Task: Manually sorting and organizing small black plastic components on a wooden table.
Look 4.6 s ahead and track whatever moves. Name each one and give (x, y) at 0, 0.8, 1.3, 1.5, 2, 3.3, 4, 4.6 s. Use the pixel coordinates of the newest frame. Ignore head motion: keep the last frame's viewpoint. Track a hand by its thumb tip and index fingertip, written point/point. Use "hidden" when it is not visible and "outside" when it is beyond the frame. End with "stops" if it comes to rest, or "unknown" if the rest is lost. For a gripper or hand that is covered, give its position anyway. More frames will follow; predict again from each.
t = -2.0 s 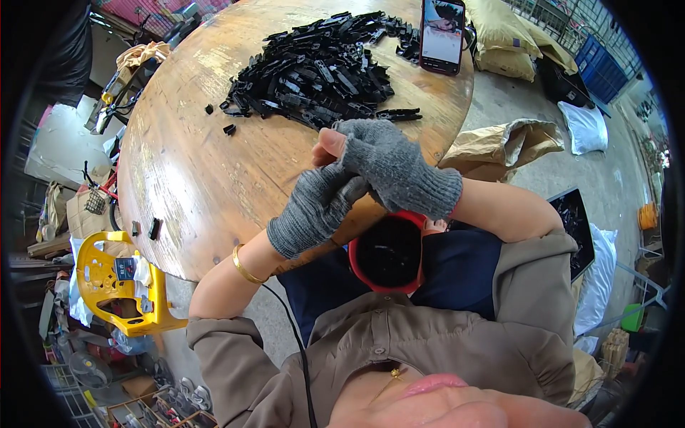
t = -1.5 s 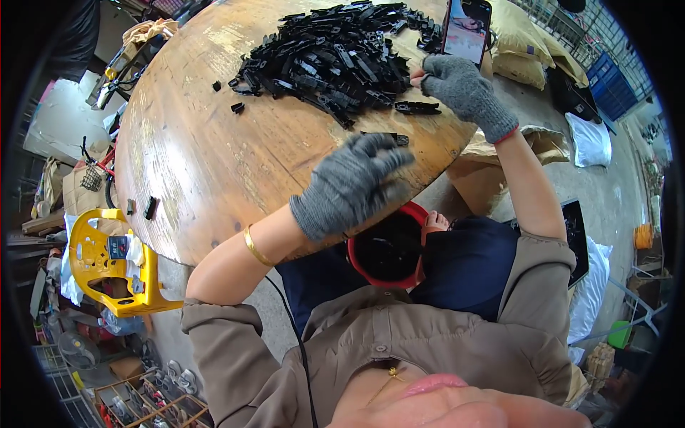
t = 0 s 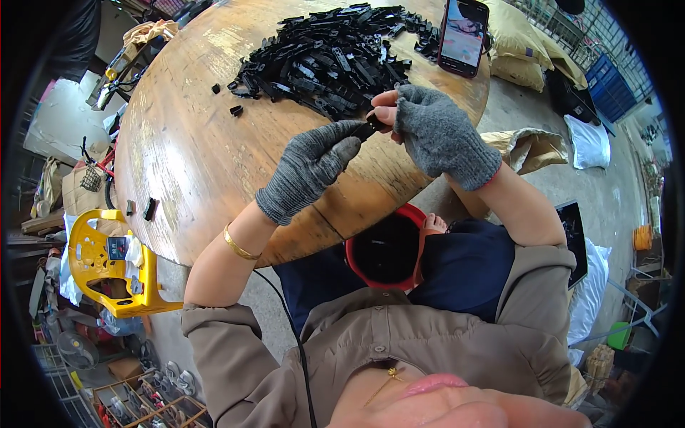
black plastic clip assembly: hidden hidden (408, 109) (387, 119) (378, 143) stops
long black plastic clip: (366, 129) (383, 155) (420, 213) hidden hidden hidden hidden hidden
long black plastic clip: hidden hidden hidden hidden hidden (327, 114) (342, 121) (366, 126)
left hand: (358, 145)/(364, 128) (376, 165)/(381, 161) (400, 223)/(409, 206) (399, 235)/(411, 217) (321, 125)/(338, 101) (321, 107)/(335, 103) (341, 129)/(351, 127) (356, 141)/(366, 127)
right hand: (378, 108)/(372, 108) (372, 121)/(359, 134) (414, 107)/(420, 90) (402, 123)/(407, 111) (410, 80)/(415, 70) (397, 108)/(398, 106) (362, 142)/(357, 141) (382, 111)/(382, 120)

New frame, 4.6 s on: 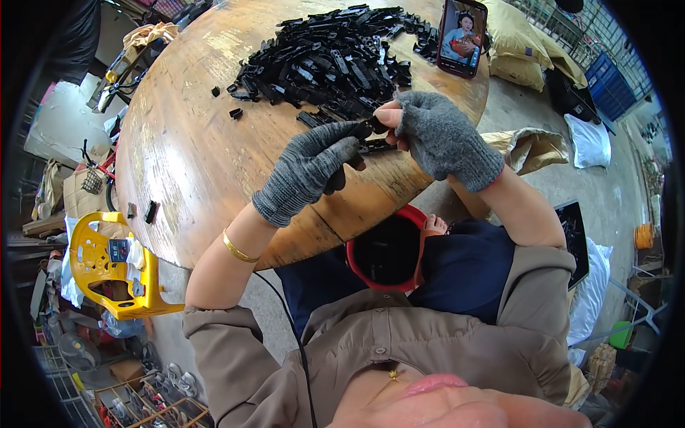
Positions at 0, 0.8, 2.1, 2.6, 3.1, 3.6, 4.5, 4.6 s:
long black plastic clip: (312, 121) (312, 121) (334, 117) (362, 134) hidden hidden hidden hidden
long black plastic clip: hidden hidden hidden (328, 117) (328, 117) (340, 119) (360, 125) (359, 125)
left hand: (355, 143)/(364, 129) (378, 192)/(386, 171) (323, 115)/(340, 112) (350, 143)/(356, 141) (381, 189)/(390, 182) (356, 144)/(359, 121) (357, 143)/(361, 134) (355, 142)/(359, 133)
right hand: (380, 113)/(380, 122) (358, 130)/(341, 165) (405, 112)/(401, 103) (376, 122)/(368, 120) (354, 128)/(336, 161) (409, 73)/(411, 68) (379, 100)/(368, 102) (378, 108)/(368, 106)

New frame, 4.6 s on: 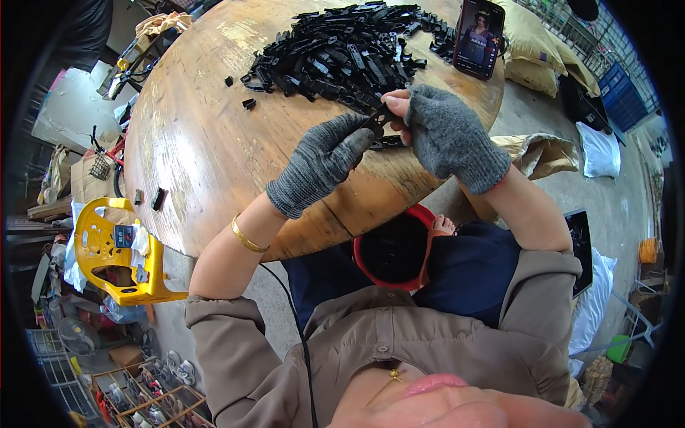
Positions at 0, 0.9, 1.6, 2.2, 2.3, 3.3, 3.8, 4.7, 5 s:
long black plastic clip: (376, 120) (400, 169) hidden hidden hidden hidden hidden hidden hidden
long black plastic clip: hidden hidden (355, 125) (371, 121) (378, 128) (378, 134) hidden hidden hidden
left hand: (371, 137)/(374, 129) (393, 180)/(390, 175) (336, 130)/(343, 108) (349, 122)/(357, 101) (367, 135)/(370, 121) (368, 147)/(373, 143) (390, 176)/(393, 171) (365, 125)/(367, 109) (353, 118)/(348, 108)
right hand: (395, 104)/(384, 101) (382, 91)/(365, 122) (419, 104)/(420, 95) (388, 112)/(380, 110) (389, 106)/(377, 111) (389, 113)/(381, 118) (375, 104)/(349, 149) (399, 113)/(401, 104) (419, 111)/(427, 106)

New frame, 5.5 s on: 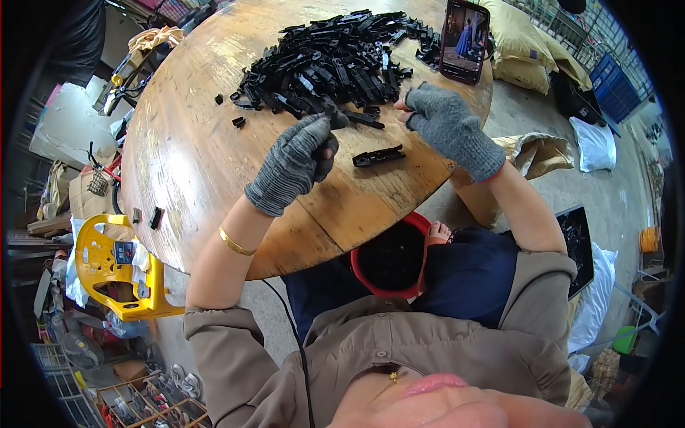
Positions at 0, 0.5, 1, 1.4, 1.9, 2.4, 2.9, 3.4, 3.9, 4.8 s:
long black plastic clip: (334, 119) (320, 130) (341, 125) (351, 133) (371, 143) (365, 142) (373, 148) (372, 153) hidden hidden
long black plastic clip: (366, 120) (366, 120) (366, 120) (366, 120) (366, 120) (366, 120) (366, 120) (366, 120) (360, 129) (351, 144)
left hand: (329, 124)/(345, 122) (343, 139)/(339, 124) (339, 138)/(341, 123) (352, 148)/(354, 130) (359, 154)/(366, 151) (353, 152)/(357, 147) (359, 158)/(372, 145) (358, 162)/(363, 160) (383, 185)/(386, 179) (334, 160)/(347, 135)
right hand: (402, 116)/(399, 101) (420, 127)/(416, 114) (407, 121)/(410, 114) (394, 120)/(383, 120) (384, 127)/(377, 127) (378, 132)/(374, 132) (391, 136)/(384, 136) (385, 140)/(378, 137) (357, 108)/(343, 148) (361, 131)/(361, 122)

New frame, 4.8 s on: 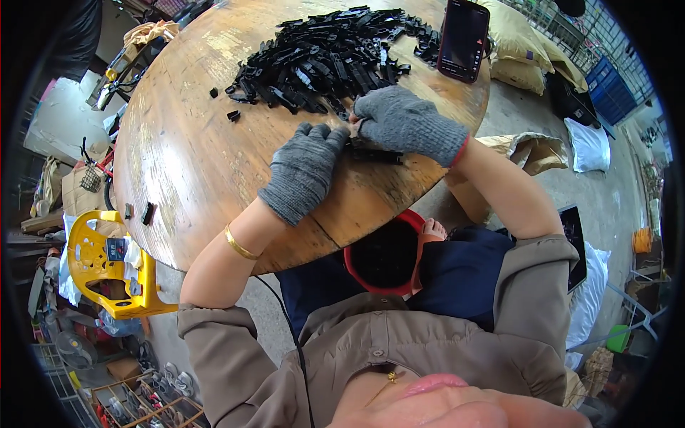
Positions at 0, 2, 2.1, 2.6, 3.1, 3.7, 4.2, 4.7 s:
long black plastic clip: (349, 139) (402, 194) (413, 210) hidden hidden hidden hidden hidden
long black plastic clip: hidden hidden hidden hidden (325, 95) (363, 125) (364, 133) hidden
left hand: (331, 154)/(345, 130) (392, 196)/(398, 180) (402, 222)/(410, 201) (339, 121)/(351, 108) (337, 110)/(336, 100) (363, 141)/(366, 128) (359, 142)/(363, 136) (377, 189)/(388, 178)
right hand: (360, 126)/(359, 117) (390, 56)/(383, 76) (401, 48)/(411, 58) (383, 85)/(389, 78) (389, 99)/(383, 95) (383, 111)/(374, 110) (376, 124)/(370, 119) (350, 130)/(337, 160)

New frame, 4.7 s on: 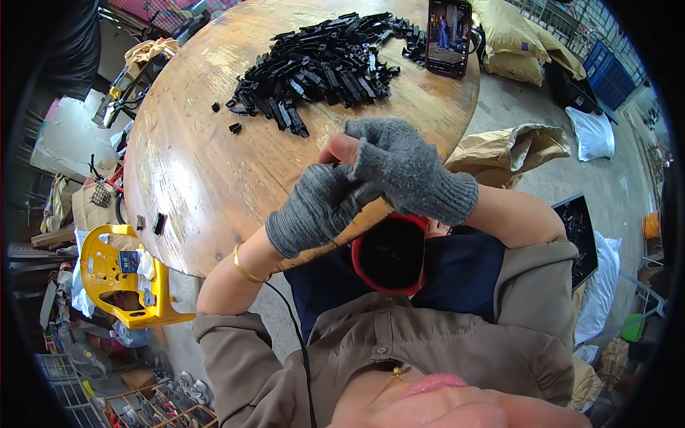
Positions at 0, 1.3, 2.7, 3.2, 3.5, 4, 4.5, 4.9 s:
long black plastic clip: hidden (326, 115) (384, 175) (418, 222) hidden hidden hidden hidden
long black plastic clip: hidden (333, 142) (333, 142) (333, 142) (348, 135) (348, 126) (364, 135) (361, 136)
left hand: (371, 186)/(381, 176) (322, 122)/(323, 105) (374, 176)/(380, 171) (408, 232)/(416, 216) (360, 149)/(354, 129) (350, 139)/(345, 117) (357, 149)/(361, 131) (356, 148)/(365, 137)
right hand: (338, 132)/(331, 161) (390, 96)/(386, 93) (359, 119)/(346, 145) (403, 71)/(408, 64) (406, 86)/(402, 75) (397, 111)/(395, 100) (377, 126)/(366, 122) (378, 118)/(374, 121)

